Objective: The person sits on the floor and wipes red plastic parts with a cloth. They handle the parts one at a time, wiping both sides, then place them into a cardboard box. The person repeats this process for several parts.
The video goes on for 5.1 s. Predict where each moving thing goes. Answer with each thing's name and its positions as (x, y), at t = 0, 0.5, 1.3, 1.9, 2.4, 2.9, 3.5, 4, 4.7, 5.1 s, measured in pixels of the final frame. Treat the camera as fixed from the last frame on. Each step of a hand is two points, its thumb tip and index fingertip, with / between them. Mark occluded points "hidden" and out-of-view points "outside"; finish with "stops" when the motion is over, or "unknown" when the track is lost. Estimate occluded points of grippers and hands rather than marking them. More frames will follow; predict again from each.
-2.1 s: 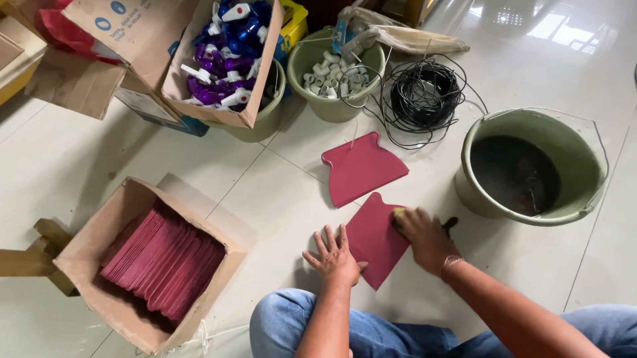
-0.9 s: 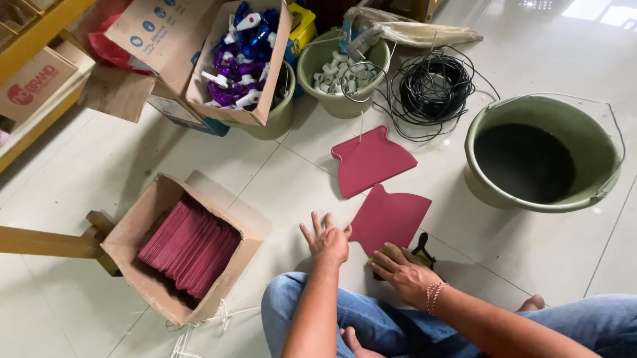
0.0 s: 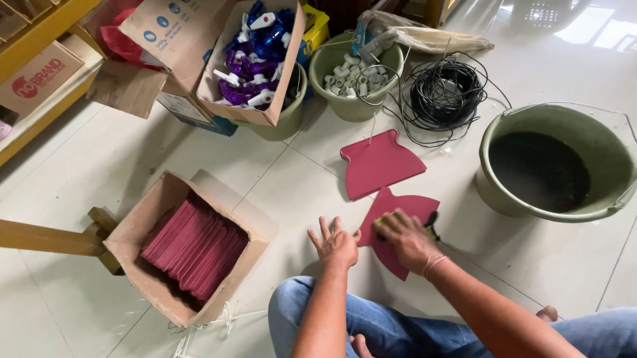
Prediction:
green and black cloth: (400, 227) (420, 293) (439, 218) (422, 223) (422, 223) (422, 223) (423, 196) (431, 182) (392, 207) (388, 210)
green bucket of dark water: (555, 164) (555, 164) (555, 164) (554, 166) (583, 166) (631, 157) (610, 156) stops
flat red plastic part: (396, 227) (403, 244) (387, 217) (384, 220) (388, 217) (394, 216) (400, 216) (400, 215) (406, 211) (405, 209)
left hand: (357, 231)/(350, 230) (382, 242)/(363, 233) (390, 262)/(394, 256) (379, 254)/(357, 220) (384, 250)/(362, 217) (389, 250)/(369, 216) (391, 247)/(366, 213) (391, 246)/(366, 212) (384, 248)/(365, 211) (377, 247)/(365, 210)
right hand: (401, 242)/(376, 224) (426, 286)/(401, 294) (433, 208)/(423, 190) (443, 183)/(471, 163) (468, 197)/(504, 170) (493, 188)/(529, 179) (413, 219)/(410, 196) (411, 199)/(417, 182) (388, 234)/(378, 216) (382, 242)/(374, 221)

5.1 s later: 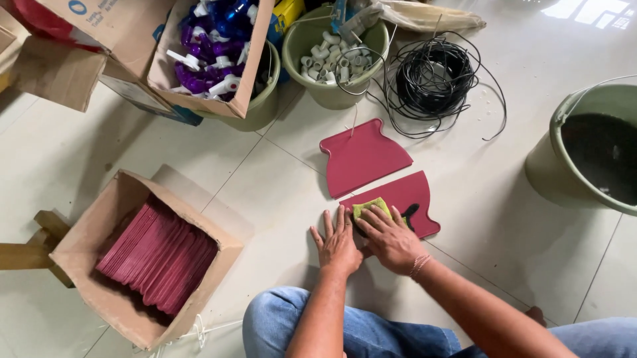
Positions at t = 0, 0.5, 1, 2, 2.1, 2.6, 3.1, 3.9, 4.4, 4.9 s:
green and black cloth: (372, 213) (400, 197) (423, 202) (377, 219) (375, 215) (379, 194) (385, 216) (429, 287) stops
flat red plastic part: (390, 209) (387, 214) (387, 215) (389, 212) (388, 211) (397, 216) (399, 219) (391, 218) (396, 231) (389, 222)
left hand: (360, 250)/(347, 210) (377, 249)/(347, 211) (378, 250)/(347, 211) (359, 255)/(346, 212) (356, 253)/(342, 212) (344, 253)/(340, 212) (378, 252)/(359, 214) (380, 259)/(375, 230) (361, 222)/(368, 224) (335, 204)/(323, 176)
right hand: (366, 243)/(357, 220) (391, 218)/(384, 199) (395, 228)/(409, 198) (353, 254)/(361, 220) (358, 243)/(360, 214) (357, 208)/(363, 193) (387, 239)/(369, 223) (421, 254)/(416, 225) (407, 220)/(408, 222) (417, 199)/(426, 208)

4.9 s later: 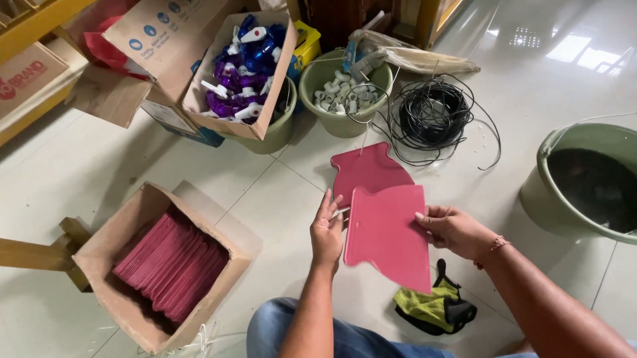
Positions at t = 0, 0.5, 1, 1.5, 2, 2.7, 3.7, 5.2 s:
flat red plastic part: (388, 237) (386, 156) (384, 148) (384, 141) (382, 148) (376, 154) (373, 155) (367, 130)
left hand: (338, 219)/(327, 193) (362, 215)/(343, 191) (371, 221)/(348, 184) (369, 222)/(346, 187) (370, 222)/(347, 185) (362, 220)/(340, 183) (351, 206)/(332, 171) (328, 139)/(345, 125)
right hand: (414, 215)/(422, 224) (400, 160)/(408, 170) (396, 153)/(405, 164) (398, 140)/(407, 152) (394, 153)/(402, 163) (387, 160)/(394, 171) (401, 196)/(391, 149) (418, 128)/(395, 120)

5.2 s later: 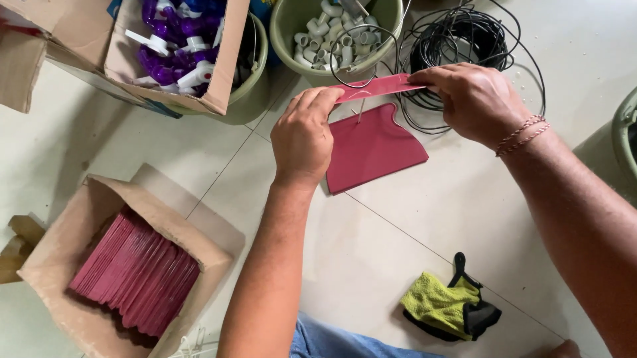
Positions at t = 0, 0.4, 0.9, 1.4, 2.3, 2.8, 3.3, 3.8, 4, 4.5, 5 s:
green and black cloth: (448, 305) (448, 305) (448, 305) (448, 305) (448, 305) (448, 305) (448, 305) (448, 305) (448, 305) (448, 305) (432, 303)
flat red plastic part: (370, 88) (368, 96) (376, 141) (366, 159) stops
flat red plastic part: hidden hidden hidden hidden hidden hidden hidden (83, 231) (84, 221) (48, 237) (321, 260)
left hand: (316, 114)/(339, 91) (314, 124)/(339, 104) (335, 179)/(353, 166) (341, 214)/(345, 191) (355, 226)/(357, 203) (259, 268)/(261, 260) (109, 240)/(99, 237) (86, 236)/(77, 232) (77, 243)/(77, 227) outside (311, 260)/(315, 264)
right hand: (447, 89)/(412, 77) (450, 95)/(408, 83) (435, 161)/(398, 134) (412, 183)/(391, 161) (371, 238)/(365, 201) (387, 276)/(378, 234) (351, 275)/(339, 236) (326, 269)/(312, 237) (331, 270)/(316, 239) (415, 291)/(414, 252) (442, 296)/(424, 276)

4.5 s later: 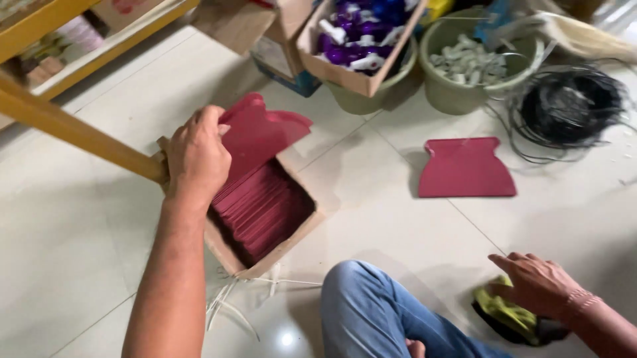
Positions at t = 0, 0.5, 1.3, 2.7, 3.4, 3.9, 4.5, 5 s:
green and black cloth: (510, 311) (499, 305) (504, 290) (505, 238) (511, 215) (517, 213) (475, 234) (503, 220)
flat red plastic part: (259, 134) (424, 226) (428, 218) (487, 242) (491, 241) (496, 242) (511, 241) (492, 243)
flat red plastic part: hidden (402, 221) (380, 243) (381, 223) stops
left hand: (208, 135)/(223, 121) (416, 223)/(417, 228) (406, 200)/(406, 196) (470, 275)/(453, 221) (474, 275)/(453, 214) stops
right hand: (488, 289)/(491, 257) (512, 301)/(495, 281) (496, 270)/(499, 261) (494, 253)/(500, 232) (508, 227)/(517, 211) (512, 225)/(525, 213) (477, 252)/(467, 232) (508, 237)/(502, 225)

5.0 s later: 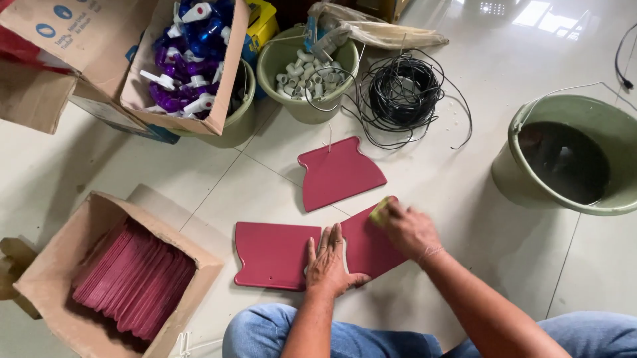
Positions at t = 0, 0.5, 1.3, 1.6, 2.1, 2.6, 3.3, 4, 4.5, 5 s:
green and black cloth: (384, 212) (392, 202) (376, 207) (360, 215) (359, 230) (354, 223) (379, 221) (355, 256) (389, 239) (415, 236)
flat red plastic part: (376, 240) (375, 239) (382, 241) (389, 241) (390, 238) (390, 238) (386, 242) (392, 240) (384, 244) (383, 246)
left hand: (370, 277)/(337, 224) (371, 277)/(337, 223) (362, 278)/(334, 220) (338, 274)/(333, 221) (345, 278)/(336, 224) (343, 277)/(334, 224) (366, 275)/(349, 227) (346, 274)/(350, 227) (366, 292)/(352, 230) (371, 296)/(352, 233)
right hand: (392, 227)/(384, 217) (389, 215)/(386, 199) (372, 221)/(371, 205) (360, 231)/(353, 216) (365, 247)/(356, 231) (353, 241)/(341, 225) (380, 233)/(369, 223) (362, 273)/(349, 267) (392, 253)/(385, 245) (410, 249)/(410, 230)

